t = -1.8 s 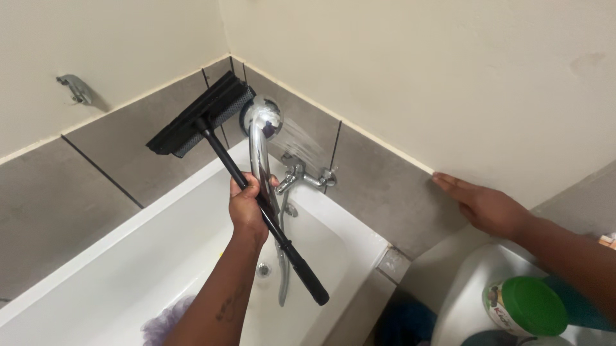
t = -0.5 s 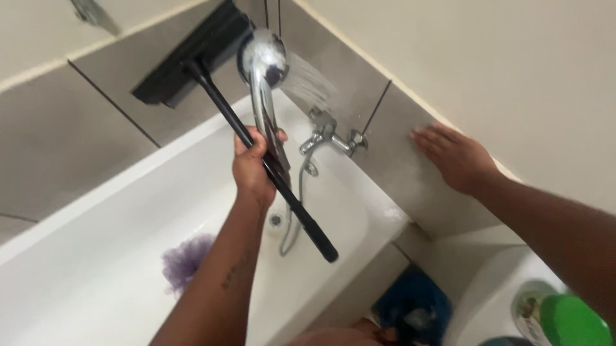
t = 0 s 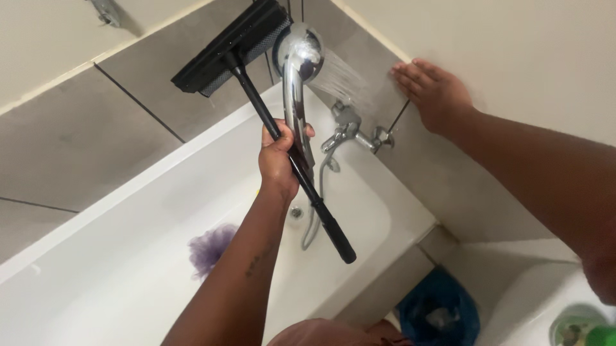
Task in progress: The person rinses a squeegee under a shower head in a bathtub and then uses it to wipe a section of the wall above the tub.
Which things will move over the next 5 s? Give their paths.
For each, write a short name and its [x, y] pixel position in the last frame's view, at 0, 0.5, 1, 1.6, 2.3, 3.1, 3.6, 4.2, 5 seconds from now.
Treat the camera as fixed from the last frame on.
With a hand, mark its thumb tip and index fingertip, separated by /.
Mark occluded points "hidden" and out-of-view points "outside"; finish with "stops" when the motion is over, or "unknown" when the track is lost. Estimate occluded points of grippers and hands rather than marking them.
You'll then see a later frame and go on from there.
black squeegee: [249, 88] [193, 112] [143, 182] [157, 215] [171, 212] [185, 206] [160, 251] [147, 249] [180, 251]
chrome handheld shower head with hose: [295, 67] [241, 88] [208, 158] [316, 115] [288, 144] [158, 253] outside [94, 155] [413, 170]
left hand: [290, 130]/[288, 130] [249, 146]/[245, 147] [226, 217]/[214, 210] [192, 225]/[195, 221] [196, 218]/[207, 217] [182, 190]/[195, 187] [167, 236]/[173, 228] [145, 241]/[156, 250] [184, 248]/[196, 250]
right hand: [419, 101]/[395, 77] [393, 207]/[388, 201] [209, 207]/[215, 206] [299, 163]/[306, 174] [276, 188]/[281, 196] [190, 301]/[199, 299] [51, 263]/[72, 251] [116, 223]/[134, 214] [362, 203]/[377, 215]

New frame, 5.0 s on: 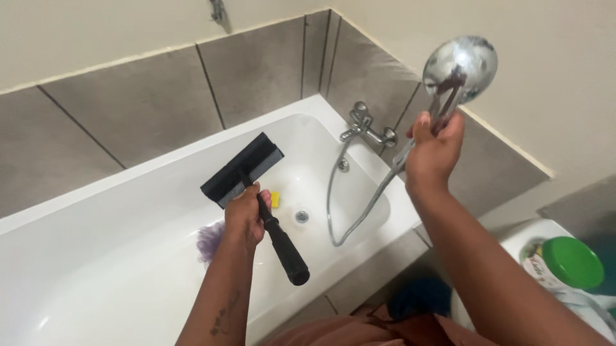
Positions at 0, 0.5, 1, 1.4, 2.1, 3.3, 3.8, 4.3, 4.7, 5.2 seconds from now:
black squeegee: [251, 188] [278, 192] [274, 195] [274, 196] [274, 196] [250, 204] [249, 213] [272, 204] [270, 211] [249, 218]
chrome handheld shower head with hose: [454, 81] [444, 155] [432, 159] [433, 159] [437, 168] [311, 200] [289, 213] [445, 159] [391, 153] [391, 108]
left hand: [256, 185]/[263, 191] [283, 187]/[288, 194] [280, 191]/[286, 194] [283, 193]/[288, 197] [283, 193]/[287, 199] [259, 194]/[265, 198] [255, 200]/[264, 202] [271, 203]/[281, 205] [269, 211]/[276, 216] [246, 216]/[257, 216]
right hand: [419, 113]/[429, 120] [418, 184]/[421, 185] [406, 188]/[408, 191] [405, 188]/[408, 192] [408, 192]/[411, 195] [311, 234]/[322, 235] [298, 247]/[301, 241] [414, 185]/[418, 182] [376, 186]/[377, 180] [369, 140]/[374, 136]

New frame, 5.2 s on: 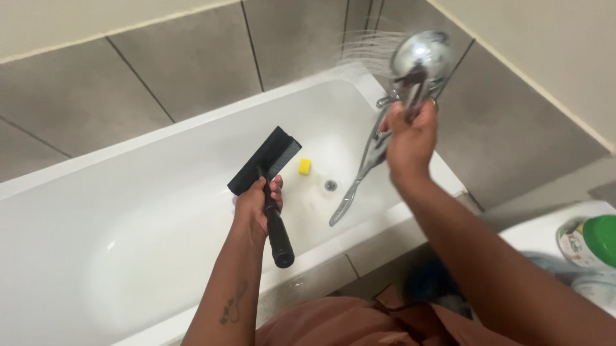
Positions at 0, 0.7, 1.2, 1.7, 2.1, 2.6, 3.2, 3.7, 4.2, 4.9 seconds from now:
black squeegee: [265, 180] [270, 152] [255, 171] [217, 226] [197, 261] [112, 262] outside outside outside outside
chrome handheld shower head with hose: [420, 71] [451, 58] [397, 71] [339, 87] [287, 112] [154, 146] outside outside outside outside
left hand: [262, 178]/[273, 179] [269, 151]/[277, 157] [253, 167]/[265, 172] [212, 222]/[225, 228] [194, 258]/[209, 264] [120, 264]/[133, 260] outside/[7, 269] outside outside/[6, 271] outside
right hand: [392, 105]/[397, 102] [419, 92]/[425, 97] [374, 107]/[381, 109] [315, 127]/[323, 127] [277, 155]/[283, 155] [162, 188]/[169, 190] outside outside outside outside

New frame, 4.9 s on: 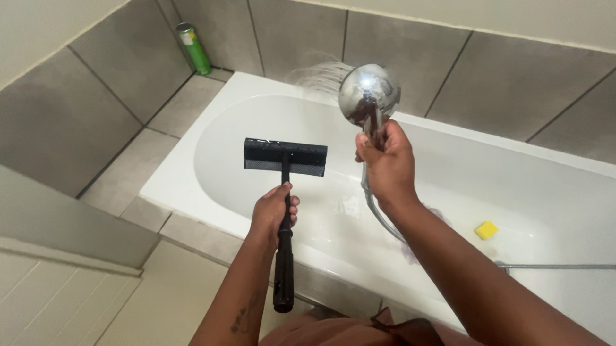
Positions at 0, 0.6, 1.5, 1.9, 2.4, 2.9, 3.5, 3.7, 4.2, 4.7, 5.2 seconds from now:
black squeegee: [286, 180] [257, 167] [205, 132] [215, 127] [238, 127] [247, 125] [259, 136] [257, 137] [281, 147] [295, 159] [295, 166]
chrome handheld shower head with hose: [370, 103] [313, 115] [255, 51] [249, 65] [260, 120] [258, 130] [250, 134] [261, 139] [289, 152] [327, 171] [307, 172]
left hand: [287, 186]/[294, 190] [256, 171]/[264, 176] [203, 137]/[213, 142] [212, 132]/[222, 137] [231, 137]/[242, 137] [238, 142]/[240, 135] [243, 160]/[245, 151] [242, 162]/[245, 152] [265, 169]/[270, 163] [291, 170]/[294, 173] [294, 178]/[304, 181]
right hand: [358, 135]/[362, 135] [304, 141]/[309, 141] [241, 83]/[250, 79] [240, 93]/[248, 89] [248, 145]/[252, 143] [245, 151]/[251, 153] [239, 155]/[245, 154] [248, 159]/[254, 160] [275, 171]/[281, 173] [306, 181]/[313, 181] [289, 180]/[301, 183]

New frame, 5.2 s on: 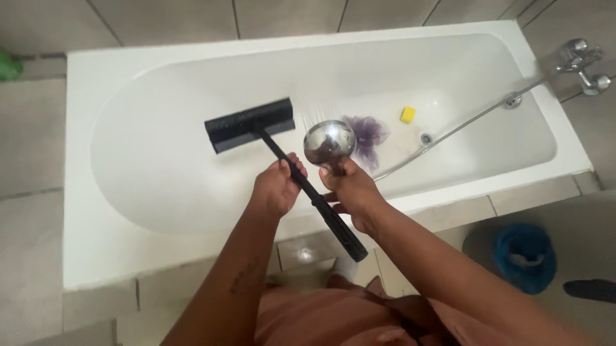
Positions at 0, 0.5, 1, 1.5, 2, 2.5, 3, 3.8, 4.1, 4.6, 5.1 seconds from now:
black squeegee: [273, 147] [260, 147] [243, 143] [225, 157] [229, 153] [249, 148] [249, 145] [222, 140] [223, 143] [213, 140] [234, 139]
chrome handheld shower head with hose: [330, 148] [304, 160] [299, 153] [276, 162] [288, 155] [291, 163] [320, 150] [286, 153] [288, 157] [284, 157] [279, 152]
left hand: [282, 161]/[294, 158] [258, 159]/[265, 157] [173, 154]/[192, 129] [178, 176]/[182, 165] [172, 154]/[195, 137] [264, 148]/[269, 146] [249, 142]/[250, 143] [215, 153]/[233, 144] [216, 155]/[235, 146] [209, 152]/[227, 139] [233, 144]/[244, 138]
right hand: [320, 169]/[324, 164] [295, 178]/[299, 175] [293, 182]/[297, 171] [271, 189]/[279, 182] [282, 181]/[287, 177] [289, 183]/[297, 178] [311, 171]/[312, 159] [285, 179]/[291, 175] [283, 179]/[291, 178] [281, 180]/[286, 176] [273, 175]/[277, 175]

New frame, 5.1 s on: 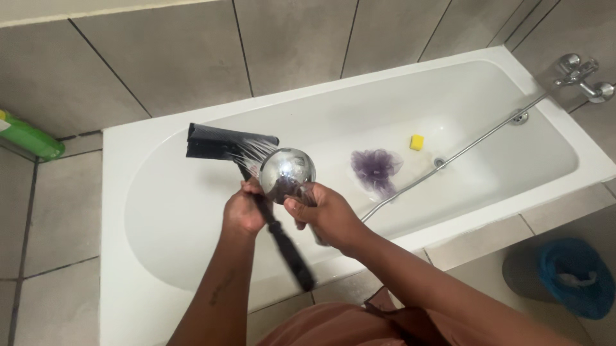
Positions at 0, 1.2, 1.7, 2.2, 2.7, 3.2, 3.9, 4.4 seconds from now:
black squeegee: [246, 175] [254, 156] [253, 172] [263, 169] [274, 163] [276, 161] [292, 195] [274, 200]
chrome handheld shower head with hose: [289, 180] [293, 184] [293, 194] [315, 167] [306, 146] [301, 146] [280, 158] [290, 154]
left hand: [246, 179]/[255, 172] [220, 161]/[180, 170] [226, 153]/[216, 143] [237, 156]/[218, 164] [239, 147]/[228, 165] [240, 157]/[237, 165] [261, 125]/[244, 127] [249, 133]/[238, 157]
right hand: [286, 202]/[290, 202] [312, 212]/[313, 194] [319, 207]/[316, 199] [323, 186]/[328, 176] [313, 169]/[319, 164] [311, 178]/[312, 169] [284, 187]/[292, 181] [295, 173]/[303, 170]

